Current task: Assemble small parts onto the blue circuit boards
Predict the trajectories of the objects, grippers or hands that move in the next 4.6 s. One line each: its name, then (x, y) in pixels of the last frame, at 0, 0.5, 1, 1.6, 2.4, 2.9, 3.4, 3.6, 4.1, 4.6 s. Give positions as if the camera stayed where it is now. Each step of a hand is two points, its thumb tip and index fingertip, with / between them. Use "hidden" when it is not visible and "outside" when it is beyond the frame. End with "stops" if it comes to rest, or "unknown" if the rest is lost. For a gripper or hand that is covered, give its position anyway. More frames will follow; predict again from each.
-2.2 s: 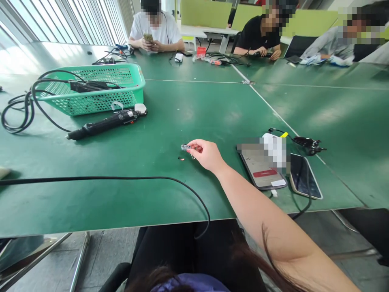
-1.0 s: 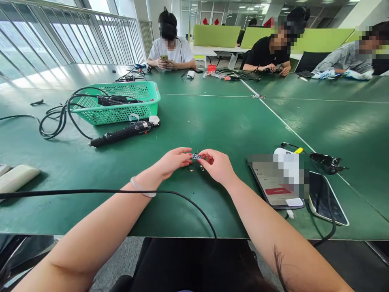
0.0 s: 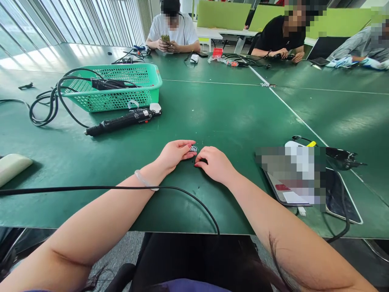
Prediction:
small blue circuit board: (193, 148) (194, 150) (195, 157) (194, 152) (193, 148) (197, 150) stops
left hand: (191, 146)/(196, 143) (191, 145)/(195, 145) (198, 151)/(202, 156) (192, 148)/(197, 147) (192, 148)/(195, 143) (194, 147)/(196, 146) (197, 147)/(197, 148) (198, 148)/(197, 147) stops
right hand: (195, 163)/(196, 166) (198, 158)/(197, 163) (201, 154)/(195, 159) (206, 154)/(202, 156) (198, 153)/(195, 154) (202, 150)/(197, 150) (202, 150)/(198, 152) (202, 150)/(198, 151) (208, 157)/(208, 156) (208, 157)/(205, 160)

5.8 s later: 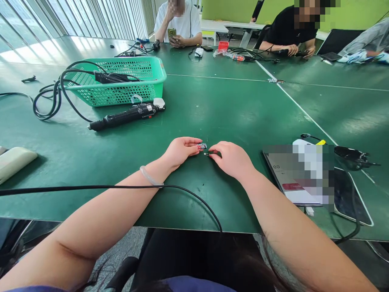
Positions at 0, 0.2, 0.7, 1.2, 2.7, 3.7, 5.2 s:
small blue circuit board: (202, 146) (203, 147) (205, 150) (204, 150) (194, 145) (121, 149) (117, 145)
left hand: (202, 147)/(203, 143) (203, 149)/(203, 144) (203, 154)/(205, 147) (203, 154)/(206, 147) (196, 146)/(198, 140) (124, 153)/(122, 149) (128, 145)/(125, 145)
right hand: (212, 154)/(209, 154) (213, 152)/(210, 156) (214, 147)/(210, 151) (211, 148)/(207, 152) (201, 149)/(202, 146) (208, 146)/(207, 143) (209, 147)/(206, 144)

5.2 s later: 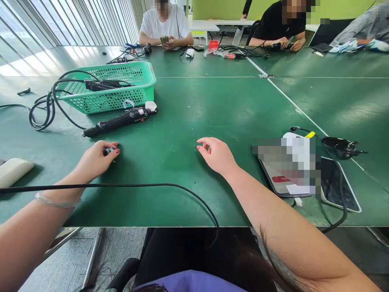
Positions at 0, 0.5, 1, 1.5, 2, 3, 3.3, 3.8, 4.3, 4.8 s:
small blue circuit board: (111, 150) (183, 141) (180, 138) (187, 141) (192, 145) (188, 142) (174, 135) (172, 132) (191, 143) (187, 140)
left hand: (121, 150)/(118, 149) (186, 139)/(185, 140) (178, 135)/(181, 131) (191, 146)/(193, 135) (196, 152)/(198, 137) (189, 144)/(192, 133) (176, 136)/(178, 131) (171, 131)/(174, 128) (189, 142)/(191, 138) (186, 140)/(187, 135)
right hand: (199, 146)/(197, 144) (198, 147)/(194, 146) (190, 154)/(187, 153) (200, 142)/(195, 141) (195, 145)/(194, 142) (194, 143)/(195, 142) (189, 145)/(186, 135) (184, 151)/(180, 139) (202, 153)/(190, 151) (197, 154)/(195, 157)

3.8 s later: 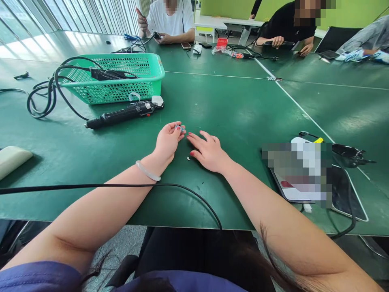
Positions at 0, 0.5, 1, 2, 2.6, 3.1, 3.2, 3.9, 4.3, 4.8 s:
small blue circuit board: (181, 128) (200, 141) (196, 137) (202, 144) (191, 134) (202, 142) stops
tiny beige plastic part: (188, 158) (188, 158) (188, 158) (188, 158) (197, 148) (204, 140) (203, 140) hidden hidden hidden
left hand: (180, 127)/(183, 124) (198, 139)/(201, 136) (195, 138)/(197, 132) (202, 144)/(211, 142) (190, 134)/(189, 130) (205, 146)/(202, 139) stops
right hand: (192, 149)/(188, 137) (210, 152)/(198, 149) (204, 153)/(202, 155) (207, 142)/(204, 147) (193, 160)/(192, 163) (206, 139)/(203, 139) (205, 140)/(203, 139) (206, 144)/(200, 141) (206, 143)/(201, 141) (206, 147)/(200, 142)

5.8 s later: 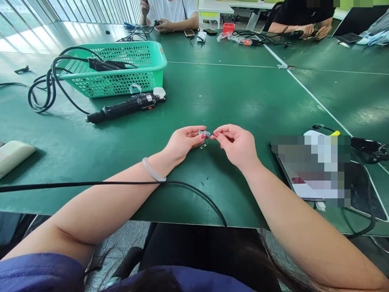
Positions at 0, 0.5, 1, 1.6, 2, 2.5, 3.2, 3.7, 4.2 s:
small blue circuit board: (204, 134) (206, 134) (200, 131) (201, 132) (201, 132) (201, 133) (207, 141) stops
tiny metal clip: (204, 146) (204, 146) (204, 146) (214, 140) (209, 148) (209, 148) (212, 141) stops
tiny black plastic part: (211, 135) (209, 135) (203, 132) (204, 133) (204, 132) (204, 134) hidden hidden hidden
left hand: (206, 135)/(207, 128) (210, 136)/(209, 130) (201, 134)/(202, 126) (202, 136)/(203, 128) (203, 136)/(203, 128) (203, 137)/(204, 127) (211, 146)/(211, 137) stops
right hand: (215, 134)/(212, 136) (212, 136)/(211, 137) (205, 147)/(203, 144) (219, 139)/(213, 143) (213, 146)/(204, 143) (214, 147)/(212, 150) (217, 138)/(213, 143) stops

